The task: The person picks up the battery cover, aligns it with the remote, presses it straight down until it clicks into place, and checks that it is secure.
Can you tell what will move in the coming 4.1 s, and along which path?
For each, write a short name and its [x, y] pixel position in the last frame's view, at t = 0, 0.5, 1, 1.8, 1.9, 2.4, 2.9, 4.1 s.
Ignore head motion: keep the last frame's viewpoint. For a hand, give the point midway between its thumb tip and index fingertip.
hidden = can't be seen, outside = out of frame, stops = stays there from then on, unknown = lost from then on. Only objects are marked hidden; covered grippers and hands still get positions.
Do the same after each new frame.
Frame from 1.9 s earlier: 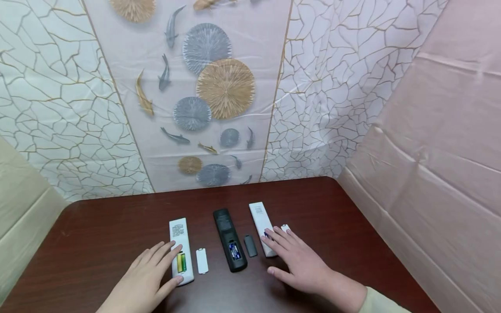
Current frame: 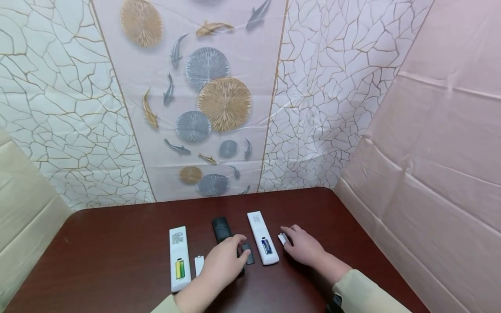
left hand: [254, 244] [264, 237] [263, 228] [264, 223] [264, 222] [266, 221] [267, 222] [258, 216]

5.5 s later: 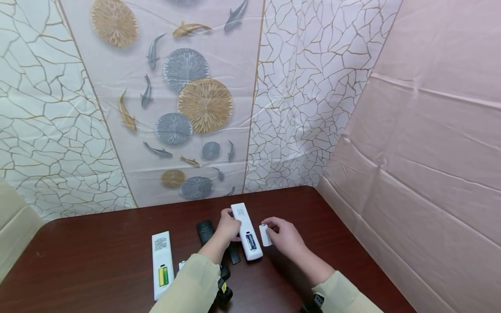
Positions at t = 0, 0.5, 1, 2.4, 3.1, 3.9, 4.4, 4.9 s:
white battery cover: [265, 235] [256, 240] [254, 242] [256, 245] stops
right hand: [270, 225] [260, 229] [259, 231] [259, 235] [262, 225] stops

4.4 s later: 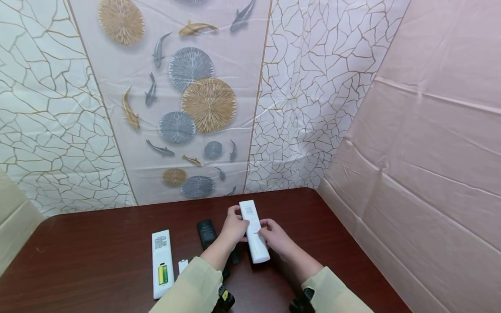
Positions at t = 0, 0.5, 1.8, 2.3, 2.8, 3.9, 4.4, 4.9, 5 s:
black remote: [207, 233] [207, 233] [207, 233] [207, 233] [207, 233] [207, 233] [212, 253] stops
left hand: [249, 212] [250, 212] [252, 219] [250, 219] [247, 217] [223, 222] [216, 224] stops
right hand: [263, 227] [265, 227] [278, 237] [276, 236] [268, 234] [239, 238] [234, 243] [234, 249] [234, 250]

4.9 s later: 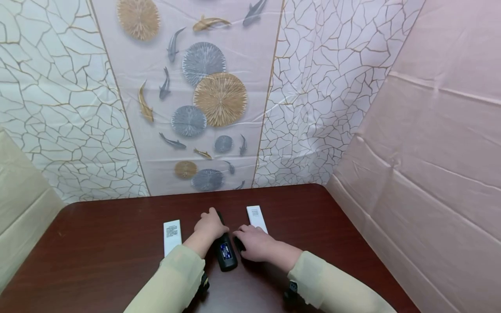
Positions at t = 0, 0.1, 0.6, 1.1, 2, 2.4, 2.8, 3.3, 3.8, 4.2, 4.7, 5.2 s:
black remote: [223, 242] [223, 243] [221, 242] [221, 242] [225, 240] [226, 239] [225, 238] [222, 237] [222, 237] [219, 236] [217, 231] [218, 225]
left hand: [226, 219] [226, 219] [225, 218] [223, 217] [223, 216] [221, 216] [219, 218] [220, 216] [222, 219] [222, 219] [221, 214] [220, 209]
right hand: [242, 242] [242, 242] [241, 242] [240, 242] [241, 238] [242, 238] [241, 238] [241, 236] [242, 233] [242, 231] [240, 229] [239, 228]

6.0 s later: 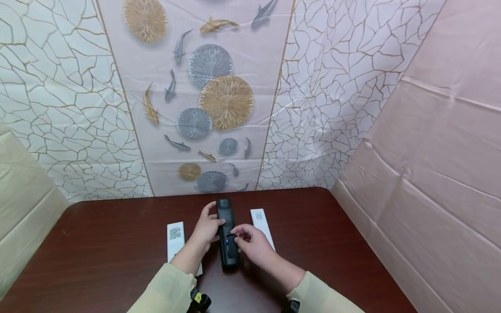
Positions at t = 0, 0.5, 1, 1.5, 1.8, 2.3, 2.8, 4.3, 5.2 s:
black remote: [227, 234] [227, 234] [230, 236] [229, 235] [229, 234] [229, 235] [231, 235] [236, 243] [236, 245]
left hand: [225, 210] [225, 210] [226, 210] [226, 208] [226, 208] [226, 209] [227, 209] [230, 217] [231, 220]
right hand: [238, 234] [236, 236] [236, 234] [240, 225] [239, 227] [239, 227] [241, 227] [260, 249] [259, 251]

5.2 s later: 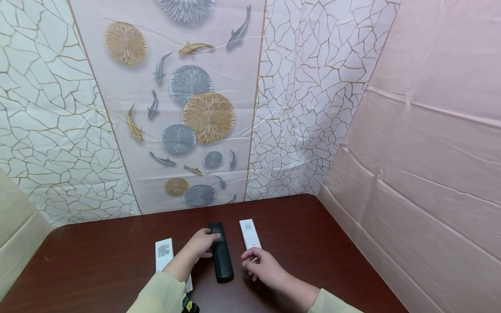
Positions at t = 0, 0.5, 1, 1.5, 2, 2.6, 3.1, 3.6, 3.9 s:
left hand: [219, 231] [215, 231] [201, 238] [188, 243] [183, 244] [168, 247] stops
right hand: [248, 259] [242, 258] [230, 259] [225, 259] [218, 259] [201, 268] [195, 270] [193, 272] [192, 274]

